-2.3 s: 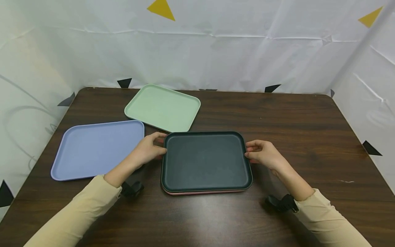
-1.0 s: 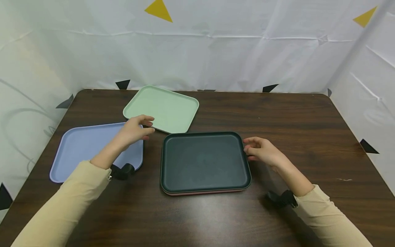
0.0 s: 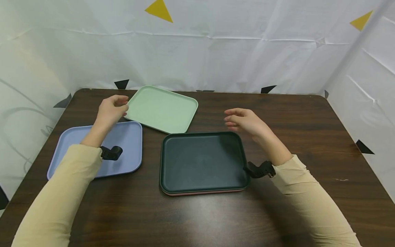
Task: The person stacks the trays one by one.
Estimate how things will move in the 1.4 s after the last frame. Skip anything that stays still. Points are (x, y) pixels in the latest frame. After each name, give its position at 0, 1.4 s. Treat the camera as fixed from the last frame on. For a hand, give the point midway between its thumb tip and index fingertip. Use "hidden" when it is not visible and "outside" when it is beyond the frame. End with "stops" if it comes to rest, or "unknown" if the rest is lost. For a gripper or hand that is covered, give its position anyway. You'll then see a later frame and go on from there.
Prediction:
left hand: (132, 103) (125, 107)
right hand: (227, 116) (199, 113)

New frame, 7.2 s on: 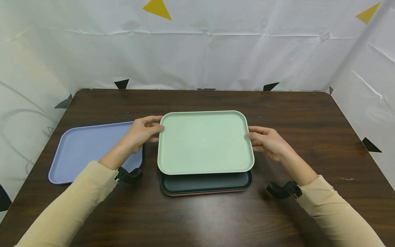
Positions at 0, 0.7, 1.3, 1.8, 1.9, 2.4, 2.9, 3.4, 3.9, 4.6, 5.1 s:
light green tray: hidden (207, 149) (206, 154) (206, 156) stops

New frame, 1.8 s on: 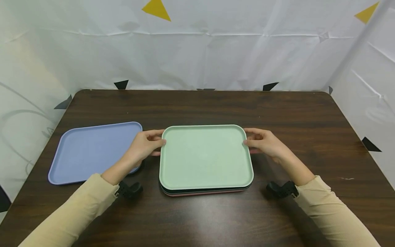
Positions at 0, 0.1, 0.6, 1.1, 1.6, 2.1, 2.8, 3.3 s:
left hand: (169, 135) (169, 135) (169, 137) (168, 140) (168, 138) (154, 135) (125, 131) (100, 132)
right hand: (242, 135) (242, 135) (241, 136) (241, 137) (241, 138) (240, 137) (243, 123) (233, 117)

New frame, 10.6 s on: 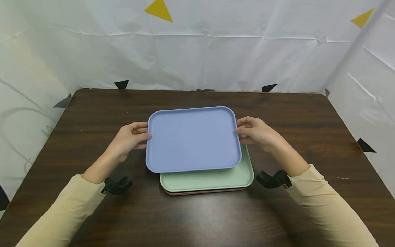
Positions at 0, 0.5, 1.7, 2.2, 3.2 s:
light blue tray: (193, 139) (200, 142) (208, 152) (208, 155) (206, 157)
left hand: (155, 128) (162, 126) (169, 133) stops
right hand: (234, 128) (240, 126) (245, 133) (244, 135) (243, 137)

